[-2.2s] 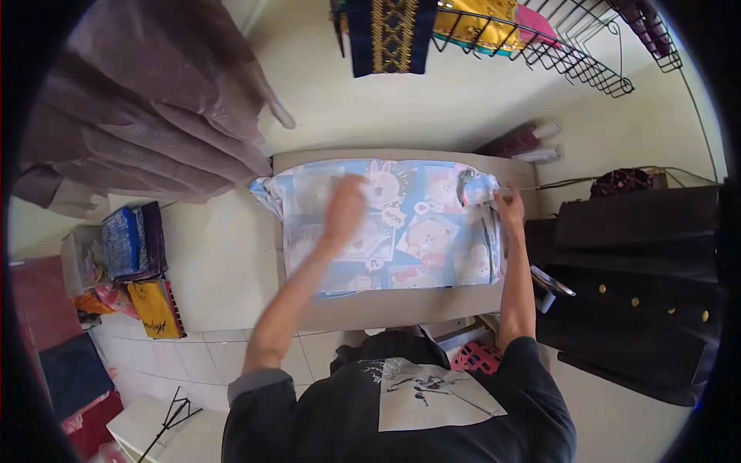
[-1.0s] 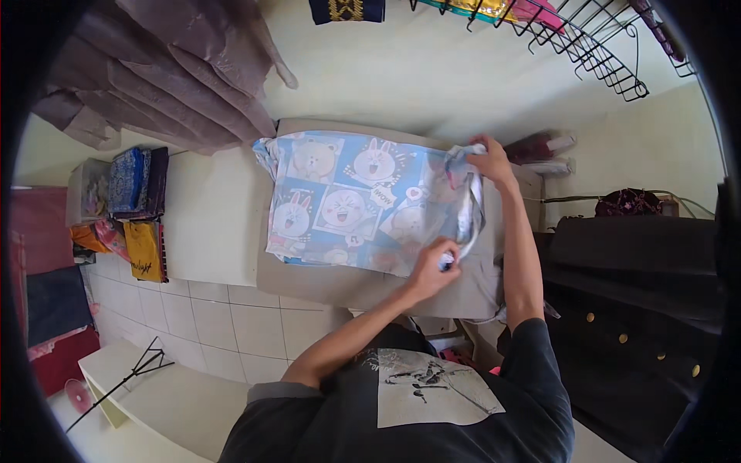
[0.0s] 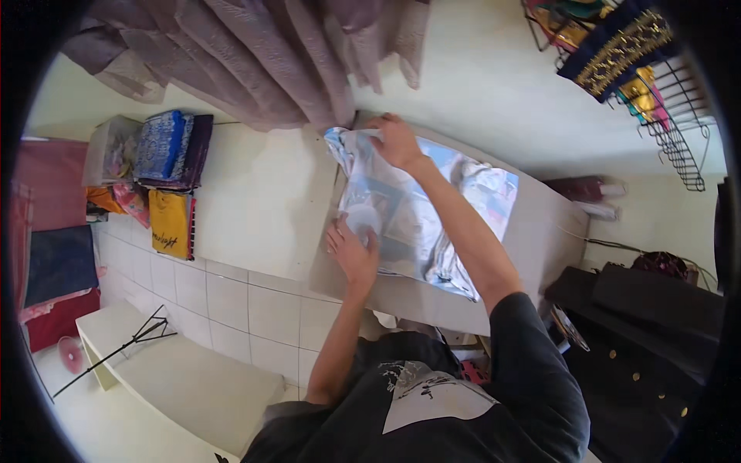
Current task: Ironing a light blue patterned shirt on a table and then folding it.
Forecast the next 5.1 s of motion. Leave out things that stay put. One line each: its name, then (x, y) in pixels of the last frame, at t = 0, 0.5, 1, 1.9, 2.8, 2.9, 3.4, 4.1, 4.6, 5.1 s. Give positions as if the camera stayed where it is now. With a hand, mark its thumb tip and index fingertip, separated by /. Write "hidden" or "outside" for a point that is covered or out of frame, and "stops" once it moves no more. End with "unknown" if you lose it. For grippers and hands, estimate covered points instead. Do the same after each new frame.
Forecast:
light blue patterned shirt: (411, 214) (405, 217) (419, 217) (471, 223) (460, 226) (466, 227) (505, 179) (461, 228) (467, 232) (456, 224)
left hand: (371, 235)/(346, 220) (352, 245)/(337, 231) (351, 249)/(339, 237) (469, 292)/(487, 274) (450, 275)/(441, 255) (438, 265)/(423, 247) (442, 206)/(434, 195) (398, 204)/(394, 183) (429, 206)/(414, 195) (439, 157)/(436, 158)
right hand: (366, 141)/(367, 131) (350, 140)/(342, 129) (409, 148)/(388, 138) (498, 175)/(492, 173) (466, 185)/(473, 159) (470, 188)/(475, 160) (549, 208)/(555, 178) (490, 255)/(495, 251) (492, 263)/(491, 265) (509, 238)/(509, 243)

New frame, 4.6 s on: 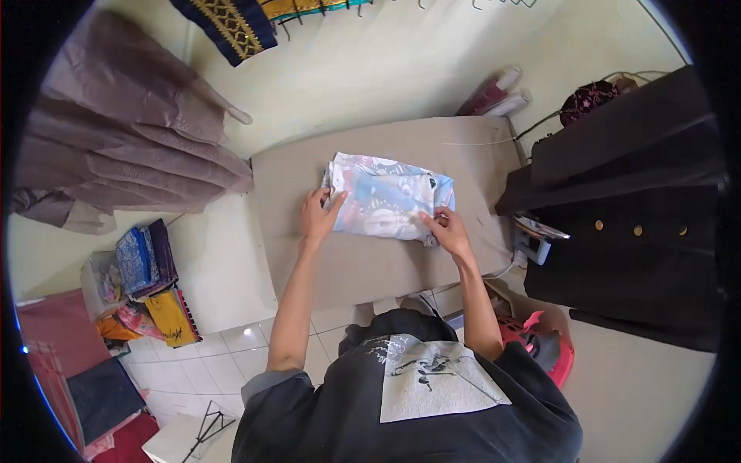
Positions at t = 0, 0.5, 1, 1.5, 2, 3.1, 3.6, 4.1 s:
light blue patterned shirt: (388, 199) (376, 198) (383, 196) (377, 197) (360, 218) (370, 213) stops
left hand: (342, 196)/(328, 195) (330, 152)/(331, 155) (345, 178)/(324, 162) (339, 168)/(335, 167) (317, 200)/(302, 198) (358, 217)/(351, 193) (323, 194)/(318, 187) (326, 197)/(324, 183)
right hand: (425, 212)/(430, 215) (430, 181)/(436, 186) (403, 205)/(413, 185) (421, 192)/(441, 180) (406, 190)/(420, 179) (389, 198)/(394, 178) (400, 175)/(403, 165) (415, 168)/(422, 173)

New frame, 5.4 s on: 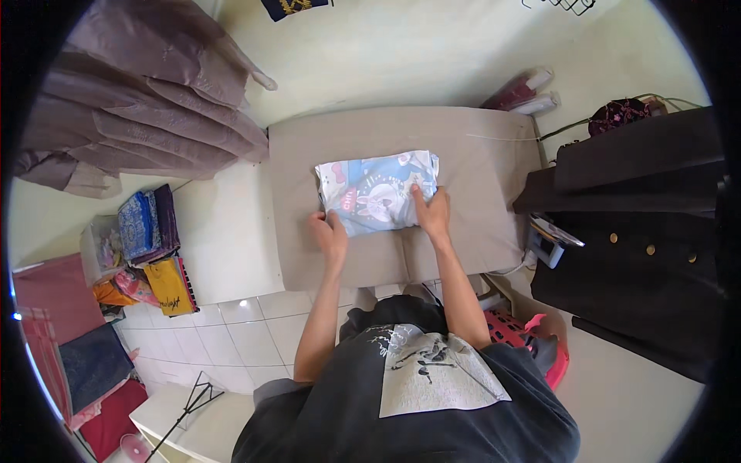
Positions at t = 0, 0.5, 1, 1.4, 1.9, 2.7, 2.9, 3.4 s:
light blue patterned shirt: (377, 192) (378, 196) (285, 267) (196, 306) (175, 266) (197, 208) (198, 206) (195, 194)
left hand: (337, 209)/(326, 212) (329, 198)/(332, 192) (259, 261)/(264, 242) (194, 303)/(197, 286) (173, 263)/(177, 248) (209, 216)/(197, 203) (219, 213)/(212, 197) (215, 200)/(207, 184)
right hand: (415, 190)/(436, 191) (427, 173)/(419, 176) (357, 233)/(353, 224) (250, 271)/(258, 261) (222, 236)/(232, 228) (246, 197)/(258, 182) (240, 197)/(247, 181) (223, 185)/(232, 168)

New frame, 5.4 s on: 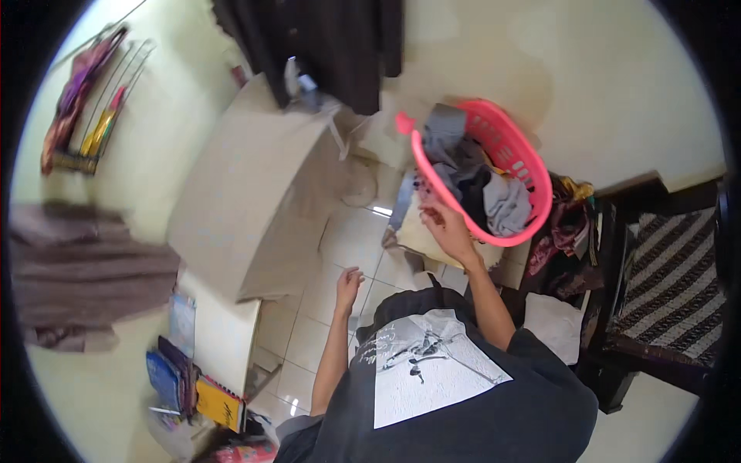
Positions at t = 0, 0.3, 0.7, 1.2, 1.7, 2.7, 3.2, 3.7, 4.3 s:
dark trousers with grey lining: (484, 197) (489, 204) (480, 212) (530, 162) (460, 122) (257, 247) (176, 273) (172, 257) (201, 231)
left hand: (353, 277)/(355, 272) (413, 228)/(415, 221) (429, 210)/(431, 203) (478, 204)/(469, 180) (382, 161)/(390, 143) (269, 256)/(252, 241) (200, 285)/(196, 269) (184, 264)/(189, 256) (192, 254)/(213, 260)
right hand: (422, 222)/(420, 212) (490, 202)/(504, 184) (477, 193)/(488, 176) (558, 146)/(558, 136) (465, 161)/(452, 52) (280, 250)/(253, 197) (190, 258)/(177, 231) (189, 226)/(188, 220) (235, 175)/(225, 166)

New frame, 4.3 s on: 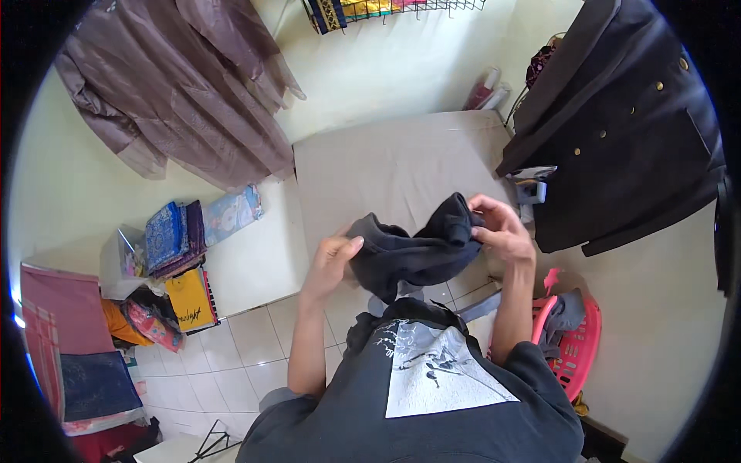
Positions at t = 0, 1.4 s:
dark trousers with grey lining: (411, 255) (447, 266)
left hand: (355, 235)/(363, 255) (372, 273)/(371, 246)
right hand: (471, 235)/(467, 212) (513, 262)/(511, 256)

